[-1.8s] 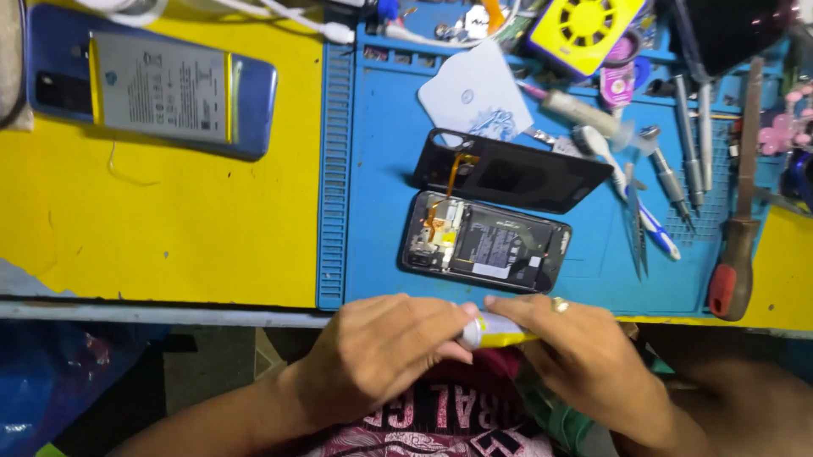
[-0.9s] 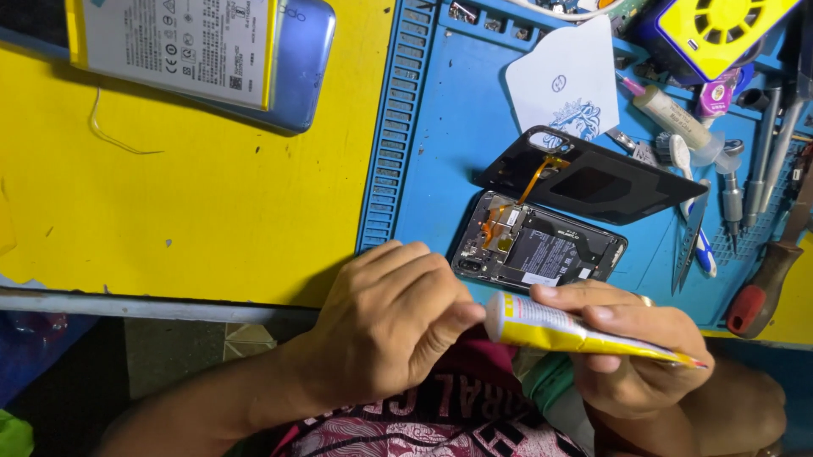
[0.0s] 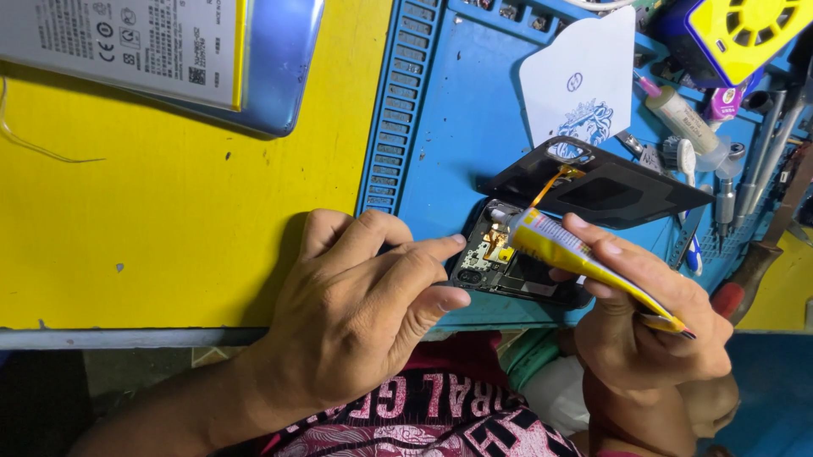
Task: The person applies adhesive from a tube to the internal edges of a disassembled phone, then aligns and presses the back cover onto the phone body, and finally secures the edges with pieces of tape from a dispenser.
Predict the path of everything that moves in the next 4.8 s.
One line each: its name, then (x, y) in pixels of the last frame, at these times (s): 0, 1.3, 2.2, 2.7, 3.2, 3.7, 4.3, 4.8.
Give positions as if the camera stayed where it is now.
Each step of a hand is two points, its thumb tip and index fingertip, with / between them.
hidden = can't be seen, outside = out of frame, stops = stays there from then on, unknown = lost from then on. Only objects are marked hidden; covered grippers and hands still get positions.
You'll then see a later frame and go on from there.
yellow adhesive tube: (584, 263) (559, 291) (556, 308) (569, 304) (577, 303) (594, 308) (607, 315) (611, 315)
black tube cap with pin: hidden hidden hidden hidden (431, 255) (422, 252) (401, 247) (389, 242)
left hand: (467, 296)/(462, 241) (465, 294)/(460, 240) (463, 286)/(459, 233) (459, 277)/(458, 232) (448, 265)/(448, 224) (436, 256)/(437, 218) (413, 236)/(401, 236) (402, 231)/(388, 236)
right hand: (608, 277)/(605, 255) (580, 300)/(568, 282) (575, 313)/(562, 293) (588, 308)/(576, 293) (602, 308)/(589, 286) (615, 306)/(600, 292) (624, 309)/(621, 298) (628, 347)/(632, 299)

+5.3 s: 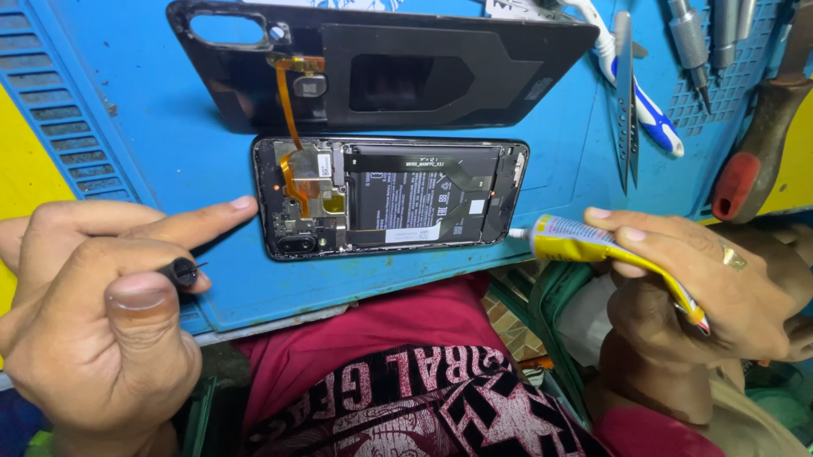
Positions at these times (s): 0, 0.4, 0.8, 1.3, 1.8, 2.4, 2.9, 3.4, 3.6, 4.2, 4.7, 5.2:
yellow adhesive tube: (610, 250) (620, 227) (634, 203) (645, 177) (611, 177) (599, 173) (539, 181) (476, 182) (466, 184) (460, 200) (465, 227) (376, 210)
black tube cap with pin: (182, 272) (173, 280) (172, 288) (173, 300) (184, 308) (208, 314) (225, 315) (225, 318) (225, 318) hidden hidden hidden
left hand: (143, 269)/(217, 261) (132, 280)/(205, 263) (139, 281)/(191, 277) (138, 286)/(200, 294) (143, 305)/(225, 264) (170, 329)/(239, 299) (204, 332)/(260, 277) (208, 339)/(263, 258) (211, 340)/(263, 263) (203, 343)/(258, 261) (206, 340)/(256, 271) (201, 341)/(255, 268)
right hand: (641, 287)/(624, 227) (666, 222)/(629, 211) (668, 190)/(642, 189) (686, 156)/(662, 159) (664, 141)/(615, 160) (662, 206)/(635, 154) (584, 213)/(551, 149) (537, 138)/(477, 152) (508, 140)/(468, 152) (506, 153)/(461, 166) (504, 238)/(473, 196) (408, 181)/(368, 169)

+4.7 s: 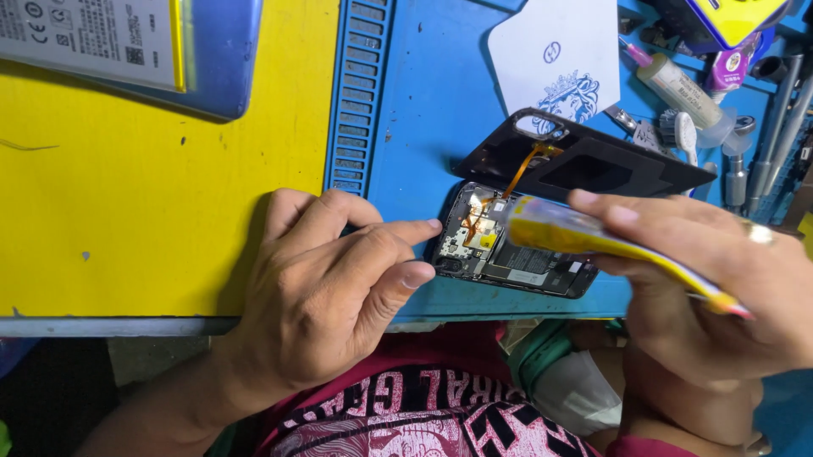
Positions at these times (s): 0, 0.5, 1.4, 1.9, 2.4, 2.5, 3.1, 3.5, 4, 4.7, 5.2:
yellow adhesive tube: (603, 239) (561, 207) (558, 206) (529, 258) (519, 277) (519, 279) (548, 280) (560, 272) (547, 273) (487, 249) (495, 263)
black tube cap with pin: hidden hidden hidden hidden hidden hidden hidden hidden (545, 398) (645, 280) (629, 278)
left hand: (428, 273)/(431, 236) (425, 272)/(431, 233) (427, 271)/(430, 231) (430, 272)/(430, 226) (430, 268)/(429, 225) (429, 265)/(429, 223) (425, 260)/(426, 228) (421, 259)/(423, 229) (531, 431)/(547, 383) (578, 376)/(565, 318) (577, 348)/(501, 328)
right hand: (640, 251)/(617, 216) (596, 191)/(573, 175) (603, 195)/(567, 180) (563, 254)/(531, 234) (549, 268)/(509, 256) (551, 282)/(514, 259) (591, 266)/(540, 264) (602, 284)/(565, 248) (574, 309)/(613, 280) (664, 311)/(662, 291) (648, 291)/(648, 255)

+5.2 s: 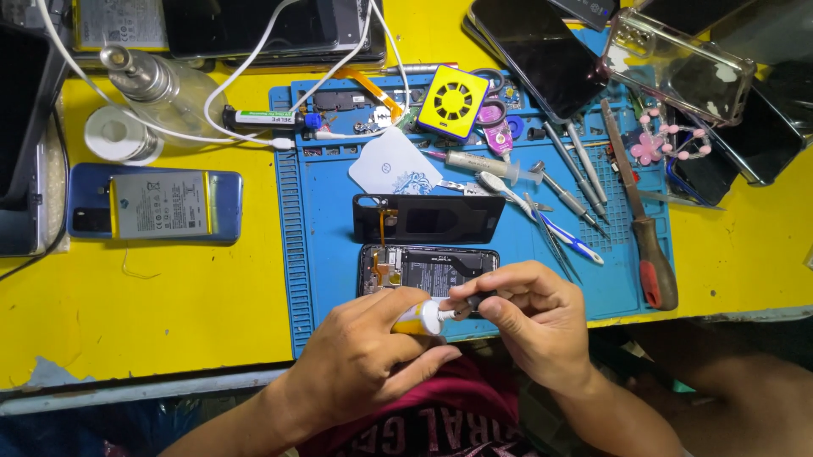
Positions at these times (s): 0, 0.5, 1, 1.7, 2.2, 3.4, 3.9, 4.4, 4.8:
yellow adhesive tube: (413, 319) (411, 322) (424, 335) (526, 225) (593, 178) (558, 177) stops
black tube cap with pin: (475, 302) (462, 309) (462, 333) (549, 229) hidden (573, 236) stops
black phone back cover: (428, 220) (428, 220) (428, 220) (428, 220) (428, 220) (427, 270) (426, 281) (422, 283) (429, 280)
left hand: (456, 355)/(411, 355) (456, 359)/(417, 358) (453, 368)/(402, 364) (519, 243)/(483, 243) (415, 246)/(411, 202) (417, 345)/(422, 326) (447, 371)/(454, 338) (468, 373)/(474, 339) (455, 373)/(465, 344)
right hand: (485, 306)/(482, 286) (474, 318)/(472, 303) (453, 331)/(483, 343) (568, 225)/(542, 240) (648, 205)/(627, 225) (468, 317)/(451, 267) (472, 302)/(443, 273) (465, 289)/(437, 284) (467, 280)/(438, 282)

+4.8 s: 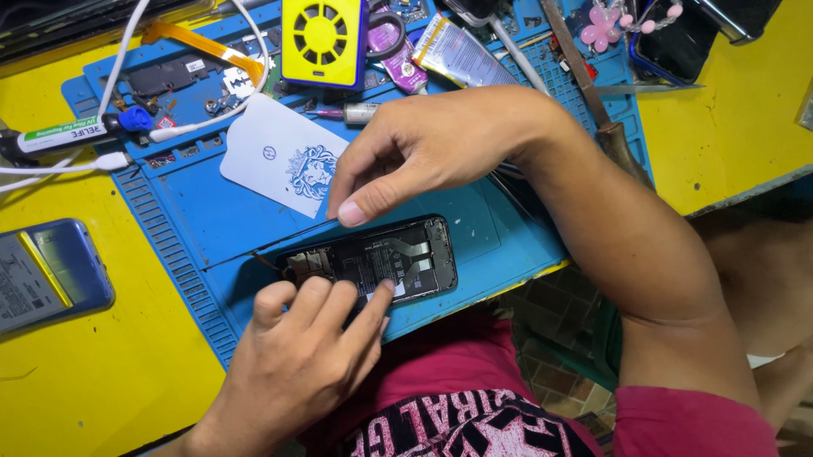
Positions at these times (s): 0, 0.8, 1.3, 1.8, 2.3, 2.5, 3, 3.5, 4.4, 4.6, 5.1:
black phone back cover: (311, 232) (307, 240) (291, 246) (291, 242) (323, 292) (339, 292) (319, 287) (318, 285) (315, 276) (313, 272) (323, 260)
left hand: (386, 322)/(390, 288) (383, 322)/(375, 293) (388, 303)/(416, 266) (390, 291)/(417, 258) outside/(206, 382) (144, 369)/(175, 345) (237, 318)/(229, 299) (255, 321)/(240, 299) (278, 324)/(248, 286) (274, 317)/(254, 282) (283, 301)/(263, 268)
right hand: (347, 221)/(330, 230) (347, 224)/(348, 236) (307, 229)/(359, 230) (310, 221)/(365, 218) (390, 300)/(333, 263) (407, 327)/(373, 278) (397, 309)/(378, 275) (395, 306)/(378, 271) (385, 299)/(369, 275) (385, 280)/(369, 263) (426, 268)/(415, 241)

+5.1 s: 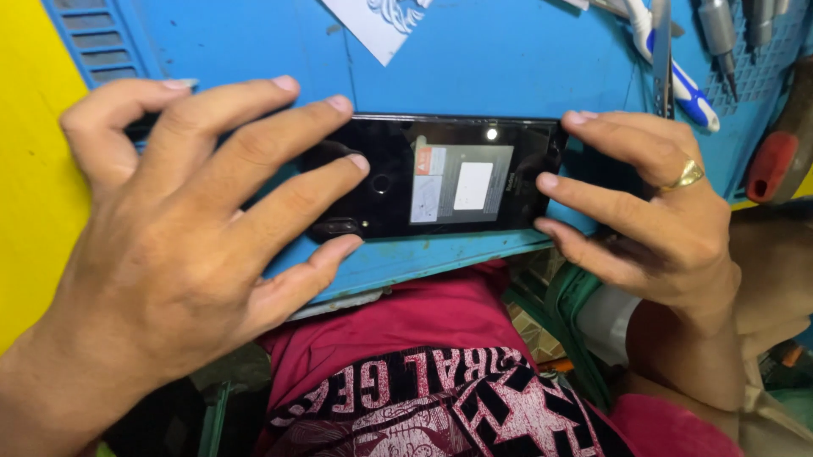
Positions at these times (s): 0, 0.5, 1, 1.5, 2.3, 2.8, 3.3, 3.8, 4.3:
black phone body: (432, 176) (432, 176) (432, 176) (432, 176) (403, 187) (452, 195) (480, 190) (524, 235) (568, 262)
black phone back cover: (432, 176) (419, 160) (422, 155) (427, 161) (423, 180) (458, 171) (473, 159) (503, 192) (495, 178)
left hand: (358, 221)/(347, 168) (345, 211)/(326, 171) (334, 221)/(330, 188) (312, 204)/(319, 160) (339, 229)/(308, 166) (361, 205)/(338, 146) (322, 163)/(355, 146) (322, 225)/(411, 218) (268, 357)/(378, 259)
right hand: (541, 216)/(548, 179) (530, 187)/(528, 169) (541, 182)/(529, 169) (518, 208)/(520, 171) (476, 232)/(484, 181) (539, 201)/(511, 158) (568, 173)/(546, 149) (587, 172)/(565, 154) (659, 111)/(600, 96)

